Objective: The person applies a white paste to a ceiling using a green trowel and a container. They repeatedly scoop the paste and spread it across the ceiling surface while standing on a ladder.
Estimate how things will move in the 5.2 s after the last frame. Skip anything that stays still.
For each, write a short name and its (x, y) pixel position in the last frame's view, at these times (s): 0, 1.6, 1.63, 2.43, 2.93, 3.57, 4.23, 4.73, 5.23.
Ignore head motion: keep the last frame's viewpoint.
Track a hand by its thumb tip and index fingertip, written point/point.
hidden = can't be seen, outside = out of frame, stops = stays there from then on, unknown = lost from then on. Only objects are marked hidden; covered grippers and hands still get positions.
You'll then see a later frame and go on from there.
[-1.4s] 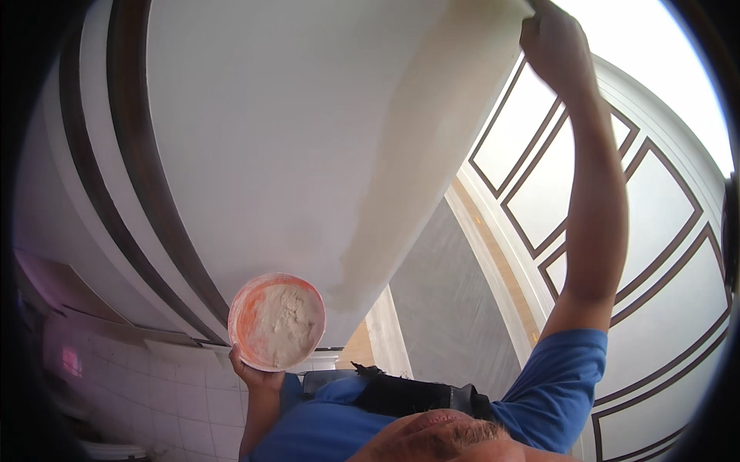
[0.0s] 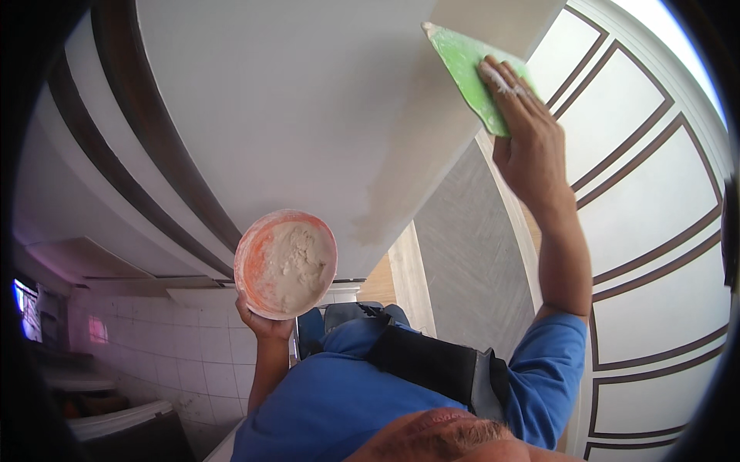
green plastic trowel: (476, 72) (385, 279) (383, 280) (378, 230) (388, 253) (375, 240) (428, 181) (397, 242) (386, 223)
right hand: (510, 112)/(485, 68) (390, 276)/(389, 269) (389, 275)/(388, 269) (387, 226)/(386, 219) (390, 255)/(390, 247) (379, 246)/(381, 236) (443, 199)/(439, 182) (388, 252)/(394, 246) (367, 223)/(390, 220)

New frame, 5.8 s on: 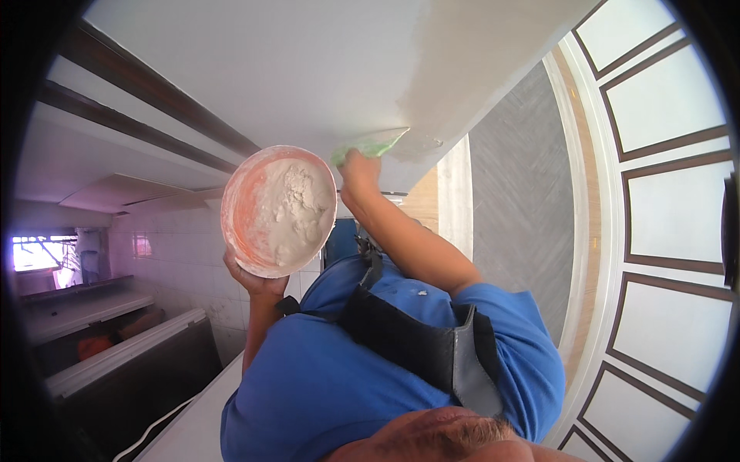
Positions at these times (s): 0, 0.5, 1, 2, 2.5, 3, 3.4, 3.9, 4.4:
green plastic trowel: (372, 143) (410, 175) (429, 151) (443, 184) (450, 160) (425, 112) (406, 152) (432, 154) (491, 96)
right hand: (350, 153)/(361, 144) (408, 183)/(411, 170) (432, 160)/(438, 137) (447, 192)/(449, 177) (434, 172)/(451, 152) (383, 119)/(430, 113) (397, 168)/(405, 154) (440, 161)/(443, 143) (522, 103)/(510, 85)

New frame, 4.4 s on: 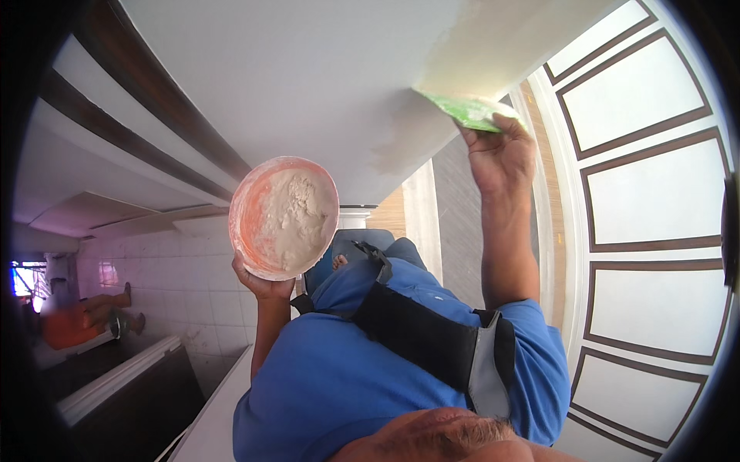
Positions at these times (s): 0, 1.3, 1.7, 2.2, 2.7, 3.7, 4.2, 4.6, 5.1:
green plastic trowel: (471, 111) (382, 196) (397, 183) (391, 206) (397, 172) (389, 194) (423, 184) (389, 193) (425, 166)
left hand: (237, 249)/(253, 217) (229, 249)/(244, 223) (231, 252)/(246, 225) (231, 251)/(249, 222) (232, 259)/(246, 229) (261, 255)/(245, 225) (239, 255)/(243, 226) (252, 254)/(238, 228) (271, 251)/(248, 226)
right hand: (497, 115)/(485, 101) (385, 201)/(386, 193) (402, 190)/(402, 178) (401, 208)/(400, 199) (409, 168)/(405, 160) (390, 198)/(391, 189) (432, 196)/(429, 182) (391, 194)/(390, 184) (437, 167)/(432, 159)

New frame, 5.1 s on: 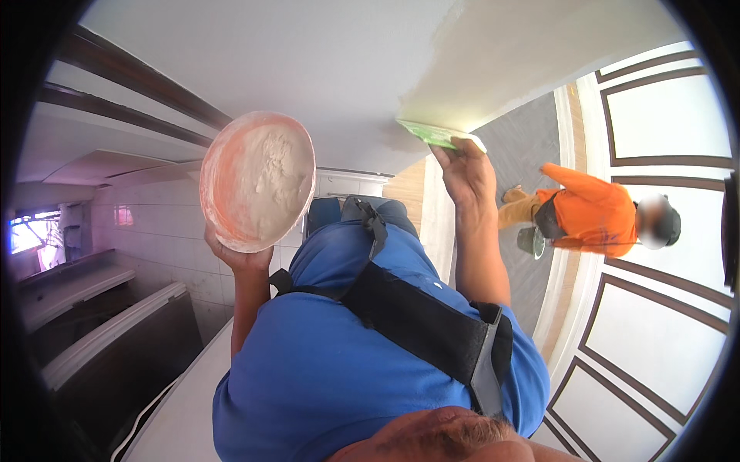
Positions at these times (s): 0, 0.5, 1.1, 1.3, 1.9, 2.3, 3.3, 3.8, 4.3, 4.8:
orange bowl of white paste: (257, 181) (257, 182) (261, 183) (265, 182) (261, 181) (260, 182) (272, 175) stops
green plastic trowel: (442, 135) (401, 171) (419, 144) (432, 135) (401, 170) (402, 151) (571, 97) (592, 139) hidden outside
left hand: (240, 216)/(222, 185) (208, 212)/(224, 182) (208, 212)/(229, 180) (209, 209)/(231, 176) (205, 211)/(227, 180) (205, 212)/(225, 182) (220, 207)/(238, 174) stops
right hand: (455, 139)/(451, 128) (406, 175)/(404, 167) (428, 151)/(427, 140) (448, 143)/(445, 128) (402, 177)/(403, 168) (406, 158)/(407, 148) (583, 162)/(588, 119) (585, 173)/(608, 152) unknown

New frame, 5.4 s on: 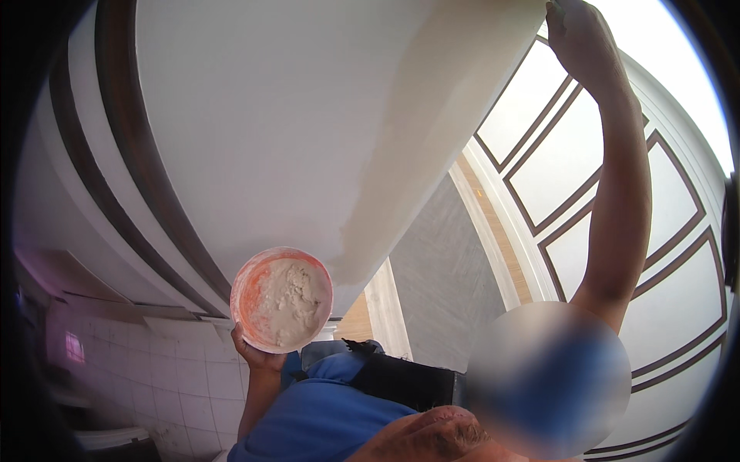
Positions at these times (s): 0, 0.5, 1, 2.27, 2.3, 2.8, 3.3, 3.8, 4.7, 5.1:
green plastic trowel: (437, 170) (431, 185) (510, 44) (476, 105) (474, 112) (585, 69) (492, 160) (429, 216) (632, 29) (629, 74)
right hand: (559, 10)/outside (428, 212)/(414, 185) (535, 68)/(499, 25) (473, 144)/(450, 120) (472, 148)/(451, 123) (586, 96)/(583, 36) (590, 45)/outside (432, 245)/(415, 212) (640, 52)/(635, 39) unknown

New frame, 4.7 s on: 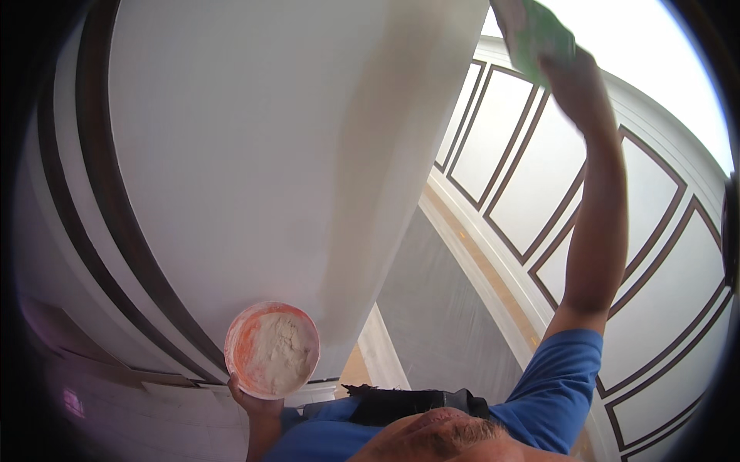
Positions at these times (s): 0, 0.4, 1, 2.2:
green plastic trowel: (532, 37) (535, 81) (530, 159) (557, 175)
left hand: (231, 374)/(245, 346) (235, 380)/(246, 352) (271, 389)/(232, 379) (237, 378)/(236, 360)
right hand: (541, 56)/(538, 46) outside (559, 191)/(533, 151) (569, 188)/(554, 162)

